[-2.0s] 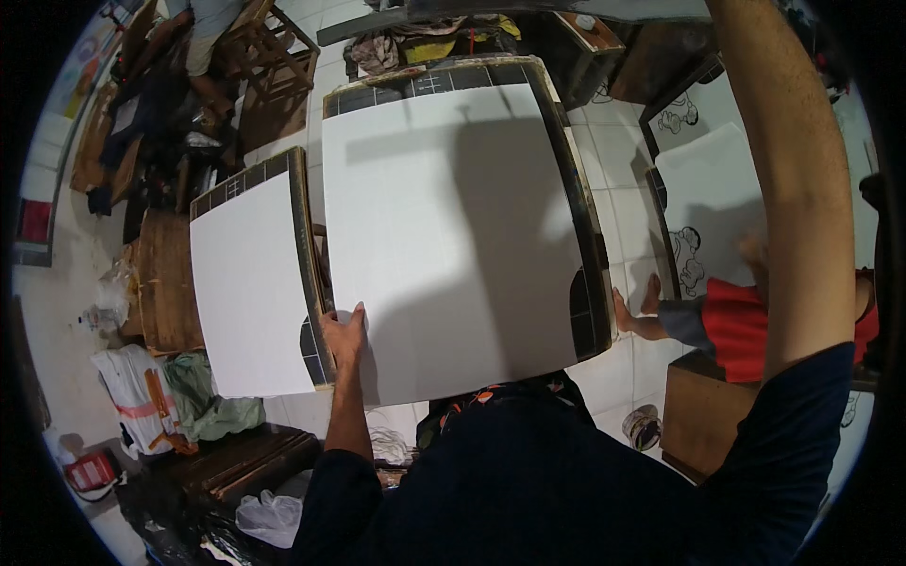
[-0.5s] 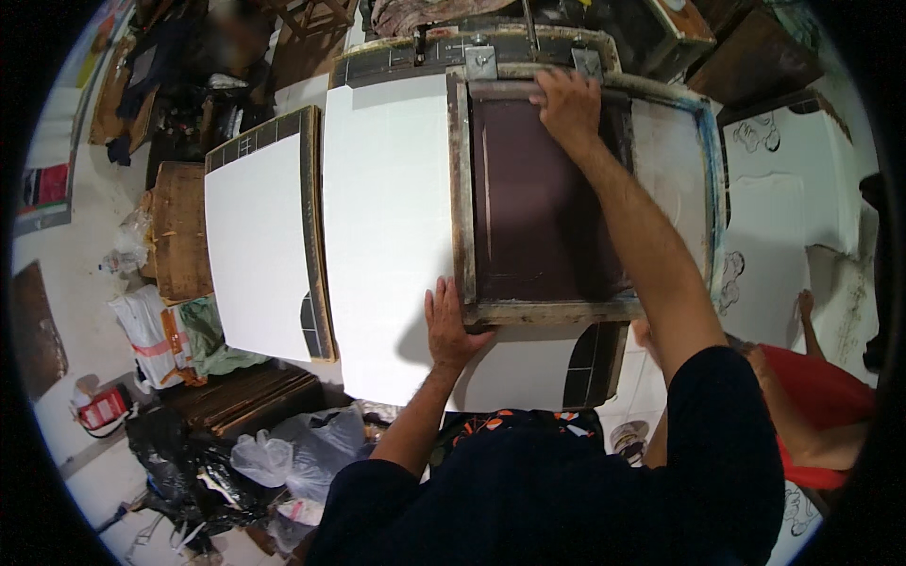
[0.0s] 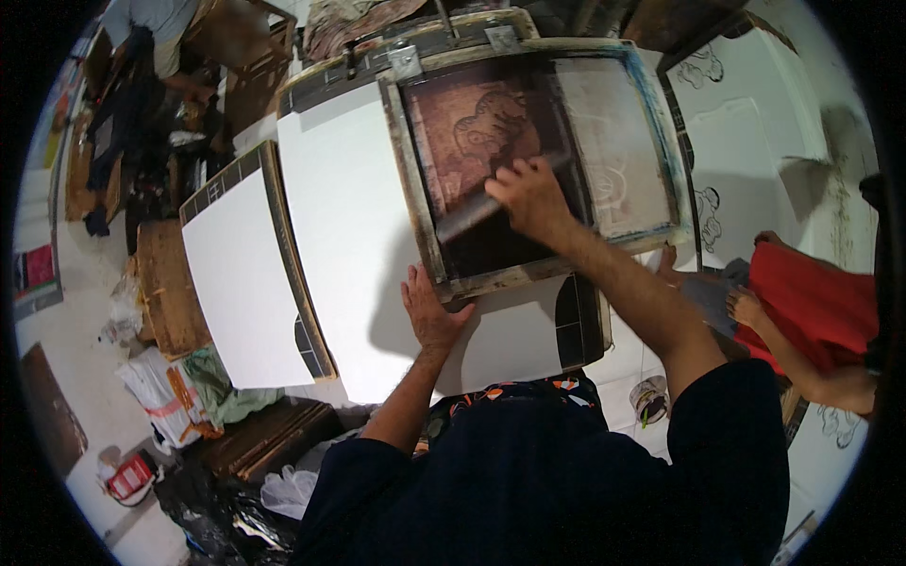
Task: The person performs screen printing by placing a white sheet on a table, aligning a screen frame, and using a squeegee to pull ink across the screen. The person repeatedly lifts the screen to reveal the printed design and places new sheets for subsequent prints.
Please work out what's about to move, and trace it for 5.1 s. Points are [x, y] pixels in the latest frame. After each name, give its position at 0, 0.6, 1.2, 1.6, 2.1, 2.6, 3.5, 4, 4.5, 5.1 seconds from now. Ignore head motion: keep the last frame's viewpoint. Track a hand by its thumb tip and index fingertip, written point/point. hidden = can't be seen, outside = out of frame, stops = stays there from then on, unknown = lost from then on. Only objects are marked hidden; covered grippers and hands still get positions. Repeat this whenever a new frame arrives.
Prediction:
ink-stained squeegee: [503, 195] [491, 80] [530, 173] [527, 206] [508, 154] [497, 134] [529, 255] [529, 225] [468, 64] [529, 260]
left hand: [471, 303]/[422, 266] [468, 313]/[418, 276] [461, 303]/[416, 267] [469, 295]/[424, 261] [476, 303]/[425, 265] [479, 314]/[427, 273] [471, 294]/[426, 260] [466, 290]/[419, 256] [461, 304]/[417, 265] [476, 293]/[410, 252]
right hand: [508, 196]/[495, 188] [493, 85]/[483, 76] [527, 172]/[529, 163] [532, 211]/[523, 192] [515, 163]/[499, 141] [506, 138]/[493, 122] [536, 271]/[524, 247] [535, 237]/[520, 208] [471, 72]/[463, 47] [544, 275]/[540, 248]

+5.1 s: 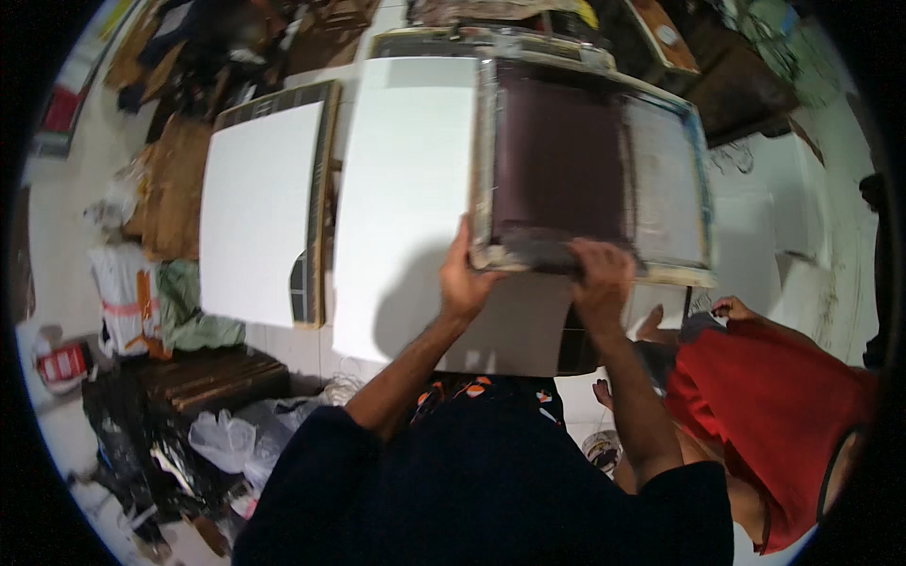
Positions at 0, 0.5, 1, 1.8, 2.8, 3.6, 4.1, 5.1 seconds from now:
wooden screen printing frame: [592, 167] [602, 10] [644, 1] outside [676, 9] [594, 177] [584, 170] [584, 170]
ink-stained squeegee: [563, 252] [720, 2] hidden hidden hidden [564, 226] [566, 192] [557, 102]
board with white sheet: [266, 209] [266, 209] [270, 210] [455, 228] [480, 207] [473, 210] stops
left hand: [507, 268]/[462, 210] [345, 196]/[322, 183] [324, 295]/[325, 256] [347, 289]/[313, 285] [363, 270]/[331, 269] [475, 257]/[453, 252] [487, 290]/[460, 236] [485, 298]/[459, 243]
right hand: [571, 270]/[578, 243] [731, 26]/[765, 10] unknown

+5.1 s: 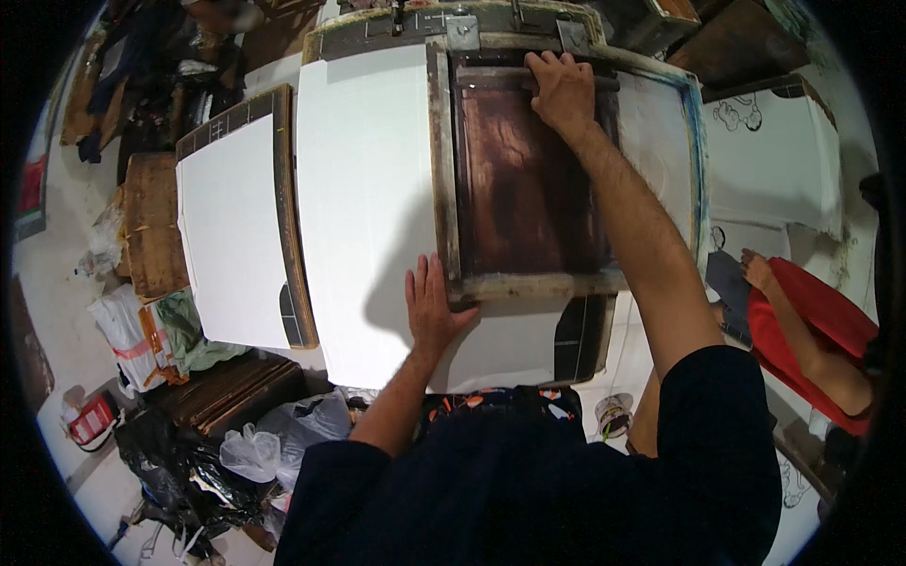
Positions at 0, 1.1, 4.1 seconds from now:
wooden screen printing frame: [569, 173] [581, 178] outside
ink-stained squeegee: [535, 78] [547, 235] hidden
board with white sheet: [241, 229] [241, 229] [371, 247]
left hand: [474, 308]/[436, 260] [463, 293]/[431, 246] [543, 351]/[533, 315]
right hand: [540, 96]/[530, 64] [555, 244]/[545, 218] unknown

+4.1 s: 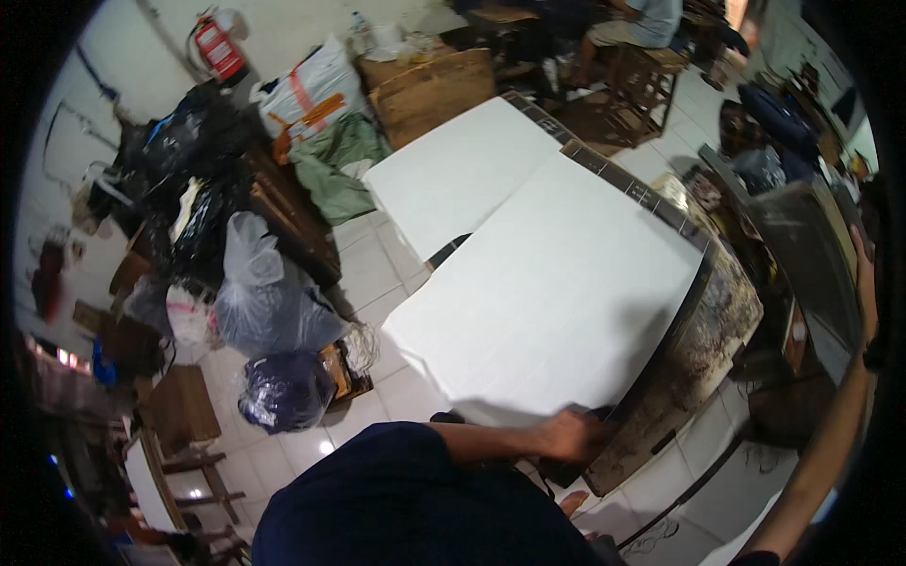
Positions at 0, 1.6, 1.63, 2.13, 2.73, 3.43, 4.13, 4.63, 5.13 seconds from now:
wooden screen printing frame: [807, 262] [809, 308] [797, 322] [701, 368] stops
ink-stained squeegee: hidden [815, 277] [816, 276] [662, 384] [706, 333] [719, 304] [644, 396] [670, 383] [723, 303]
board with white sheet: [545, 290] [621, 327] stops
left hand: [588, 447]/[601, 422] [616, 309]/[604, 274] [637, 306]/[630, 280] [603, 346]/[592, 338] [578, 382]/[604, 332] [573, 386]/[598, 333] [585, 374]/[610, 328] [596, 364]/[615, 320] [588, 365]/[613, 321]
right hand: [857, 232]/[872, 242] [828, 271]/[840, 292] [815, 284]/[832, 299] [652, 383]/[666, 376] [697, 340]/[707, 324] [723, 309]/[726, 297] [631, 408]/[651, 390] [661, 392]/[673, 374] [717, 307]/[728, 295]

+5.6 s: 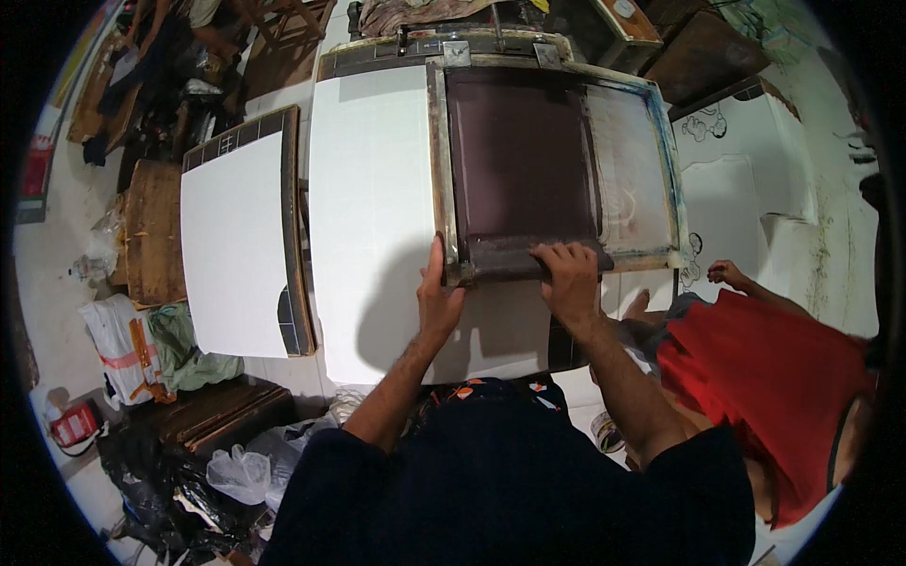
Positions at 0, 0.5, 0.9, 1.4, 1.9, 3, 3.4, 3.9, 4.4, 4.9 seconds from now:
wooden screen printing frame: [558, 163] [580, 38] outside outside outside outside [612, 9] [562, 162] [554, 166] [551, 169]
ink-stained squeegee: [541, 258] [632, 26] hidden outside outside hidden hidden [541, 230] [537, 231] [513, 87]
board with white sheet: [243, 241] [243, 241] [252, 242] [242, 232] [392, 239] [453, 211] [445, 214] stops
left hand: [460, 284]/[433, 236] [347, 178]/[312, 150] [326, 337]/[296, 309] [320, 293]/[312, 248] [449, 326]/[441, 293] [346, 297]/[316, 298] [371, 244]/[333, 228] [438, 261]/[459, 263] [472, 290]/[434, 242] [472, 301]/[432, 252]
right hand: [544, 271]/[538, 244] [634, 50]/[688, 27] unknown

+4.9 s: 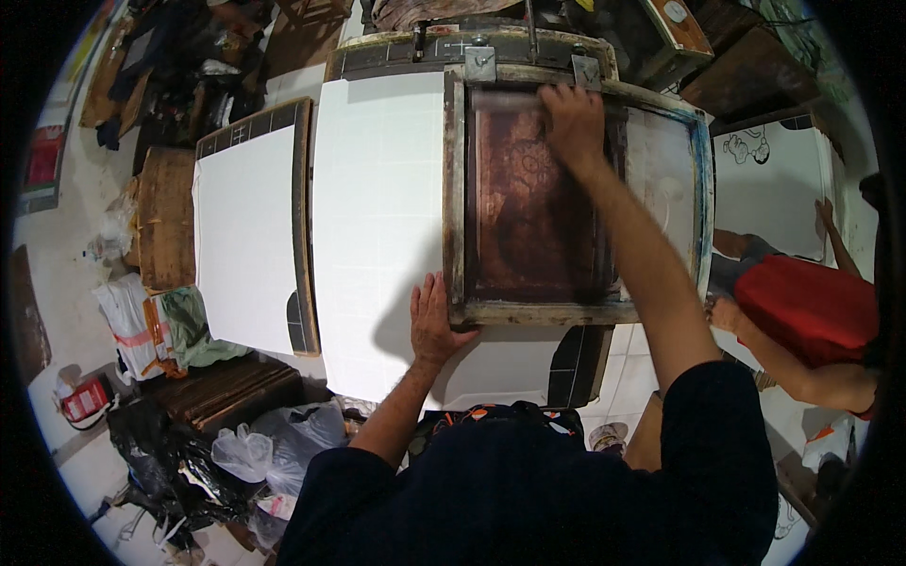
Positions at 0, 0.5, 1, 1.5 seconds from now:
ink-stained squeegee: [544, 102] [546, 102] [546, 294] [554, 271]
left hand: [478, 327]/[439, 278] [477, 328]/[439, 278] [474, 314]/[442, 266] [466, 312]/[432, 264]
right hand: [552, 113]/[544, 97] [551, 115]/[544, 88] [547, 312]/[543, 290] [555, 283]/[549, 259]

